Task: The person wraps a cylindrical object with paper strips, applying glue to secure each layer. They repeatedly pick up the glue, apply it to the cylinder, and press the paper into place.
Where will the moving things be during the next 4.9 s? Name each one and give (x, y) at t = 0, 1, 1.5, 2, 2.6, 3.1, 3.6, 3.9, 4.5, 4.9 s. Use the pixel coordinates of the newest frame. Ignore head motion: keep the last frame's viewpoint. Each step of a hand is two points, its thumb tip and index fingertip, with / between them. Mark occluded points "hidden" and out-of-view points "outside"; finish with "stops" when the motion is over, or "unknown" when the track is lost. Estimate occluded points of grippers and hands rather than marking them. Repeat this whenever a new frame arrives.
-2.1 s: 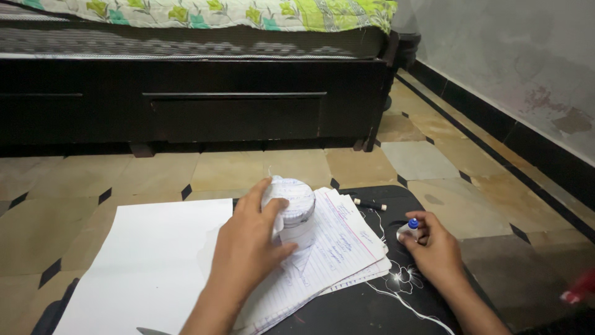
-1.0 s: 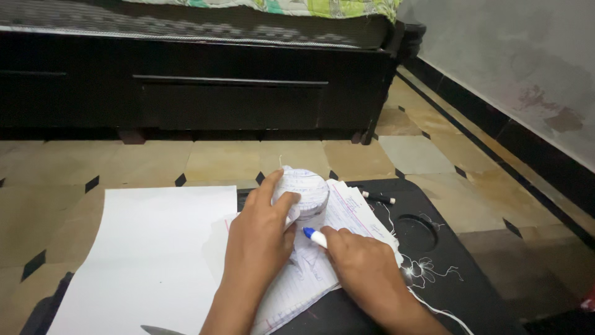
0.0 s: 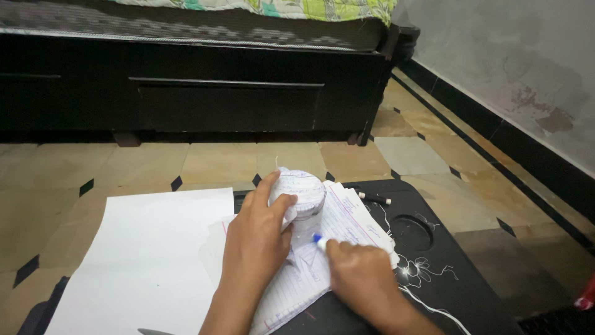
white glue bottle with blue cap: (324, 245) (416, 223) (405, 215) stops
lined paper cylinder wrapping: (297, 207) (291, 212) (291, 212) (299, 211) (300, 212) (298, 213) (290, 215) (289, 217) (286, 210) (283, 209)
left hand: (286, 230)/(293, 196) (294, 246)/(259, 182) (251, 253)/(248, 226) (320, 223)/(308, 180) (314, 211)/(308, 202) (295, 188)/(284, 169) (251, 246)/(253, 234) (287, 261)/(266, 256) (290, 250)/(284, 247) (292, 245)/(288, 242)
right hand: (334, 252)/(337, 256) (403, 233)/(418, 217) (415, 227)/(437, 203) (337, 242)/(321, 231) (346, 239)/(312, 235) (354, 228)/(318, 230) (341, 236)/(337, 207) (306, 240)/(344, 170) (296, 240)/(338, 172) (305, 242)/(332, 172)

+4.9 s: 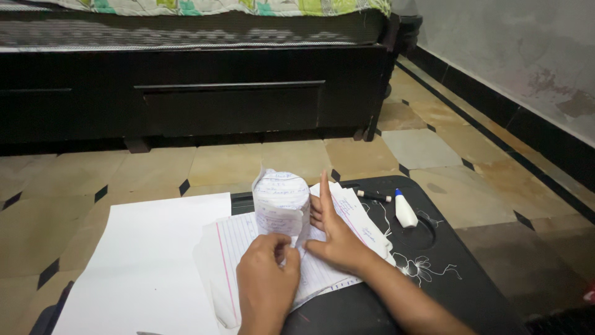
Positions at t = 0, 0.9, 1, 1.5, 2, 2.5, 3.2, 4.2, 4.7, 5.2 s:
lined paper cylinder wrapping: (280, 210) (280, 215) (280, 214) (280, 212) (281, 214) (283, 213) (284, 210) (293, 209) stops
left hand: (289, 246)/(285, 243) (288, 269)/(282, 255) (281, 275)/(275, 252) (295, 289)/(294, 263) (269, 249)/(251, 205) (282, 271)/(253, 206) (299, 302)/(291, 264) (304, 195)/(291, 197) (296, 223)/(294, 212) (295, 223)/(287, 204)
right hand: (302, 243)/(328, 171) (296, 237)/(330, 173) (295, 234)/(330, 171) (294, 235)/(329, 170) (295, 231)/(331, 169) (299, 225)/(337, 171) (299, 229)/(336, 170) (297, 241)/(333, 171) (333, 245)/(317, 213) (335, 250)/(298, 217)

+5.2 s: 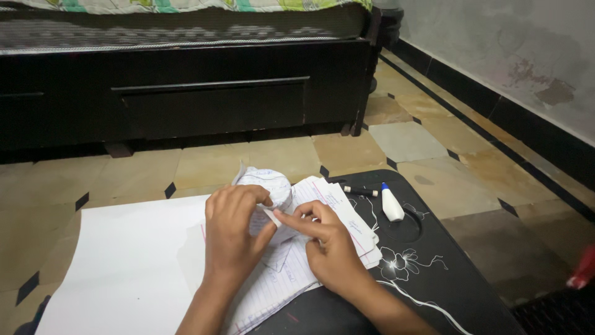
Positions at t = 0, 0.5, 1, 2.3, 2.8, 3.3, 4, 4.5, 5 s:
white glue bottle with blue cap: (390, 204) (390, 204) (393, 189) (315, 205) (391, 208) (399, 216) (396, 245) stops
right hand: (316, 246)/(277, 215) (329, 233)/(302, 214) (391, 195)/(395, 184) (305, 209)/(304, 201) (385, 210)/(392, 185) (384, 224)/(404, 170) (306, 250)/(310, 201) (306, 250)/(306, 199) (299, 256)/(302, 195)

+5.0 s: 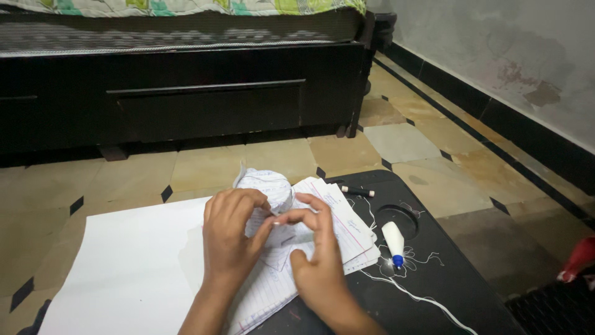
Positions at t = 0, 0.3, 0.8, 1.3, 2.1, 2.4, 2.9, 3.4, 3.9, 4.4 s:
left hand: (273, 220)/(263, 207) (276, 219)/(264, 203) (282, 208)/(267, 200) (283, 199)/(272, 202) (282, 195)/(272, 193) (275, 192)/(268, 187) (254, 215)/(255, 200) (269, 217)/(265, 207) (263, 220)/(265, 210) (259, 218)/(260, 203)
right hand: (298, 255)/(300, 195) (301, 251)/(303, 191) (316, 236)/(334, 184) (289, 262)/(324, 193) (305, 237)/(355, 175) (297, 244)/(336, 177) (294, 225)/(307, 164) (285, 208)/(315, 148) (285, 210)/(316, 152) (278, 212)/(301, 151)

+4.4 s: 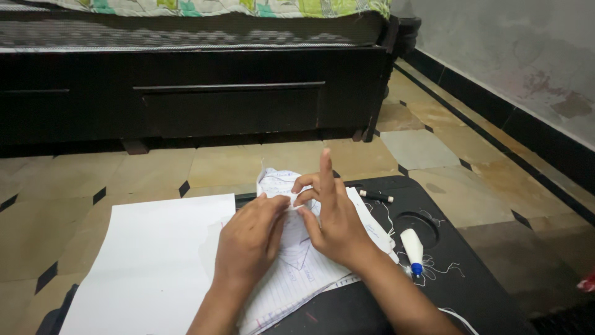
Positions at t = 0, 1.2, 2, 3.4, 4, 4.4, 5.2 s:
lined paper cylinder wrapping: (287, 207) (281, 211) (275, 212) (278, 212) (280, 211) (283, 211) (272, 210)
left hand: (282, 215)/(284, 200) (269, 217)/(268, 206) (260, 188)/(260, 191) (260, 196)/(261, 171) (264, 192)/(253, 192) (266, 187)/(251, 190) (249, 182)/(251, 189)
right hand: (300, 210)/(329, 151) (292, 213)/(323, 154) (278, 219)/(299, 168) (282, 218)/(319, 158) (310, 200)/(284, 170) (313, 197)/(294, 160) (294, 202)/(267, 171)

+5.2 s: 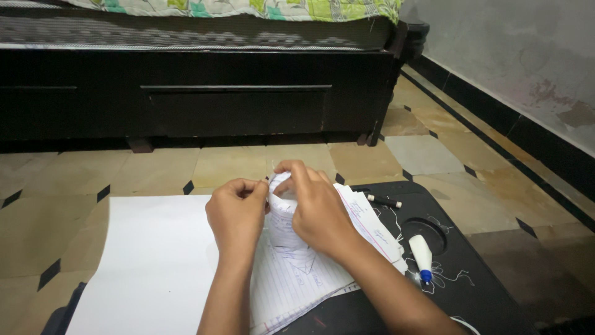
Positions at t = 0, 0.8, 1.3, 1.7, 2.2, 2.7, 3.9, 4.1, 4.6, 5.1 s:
left hand: (262, 183)/(264, 190) (242, 214)/(269, 199) (249, 220)/(274, 203) (252, 232)/(276, 207) (266, 228)/(280, 182) (261, 226)/(277, 173) (294, 239)/(264, 187) (298, 248)/(267, 185) (295, 254)/(251, 192) (294, 250)/(265, 196)
right hand: (308, 203)/(282, 172) (308, 235)/(290, 197) (323, 220)/(297, 186) (325, 231)/(304, 189) (331, 221)/(331, 167) (331, 227)/(316, 182) (330, 242)/(318, 207) (331, 234)/(323, 198) (324, 241)/(329, 210) (316, 271)/(312, 263)

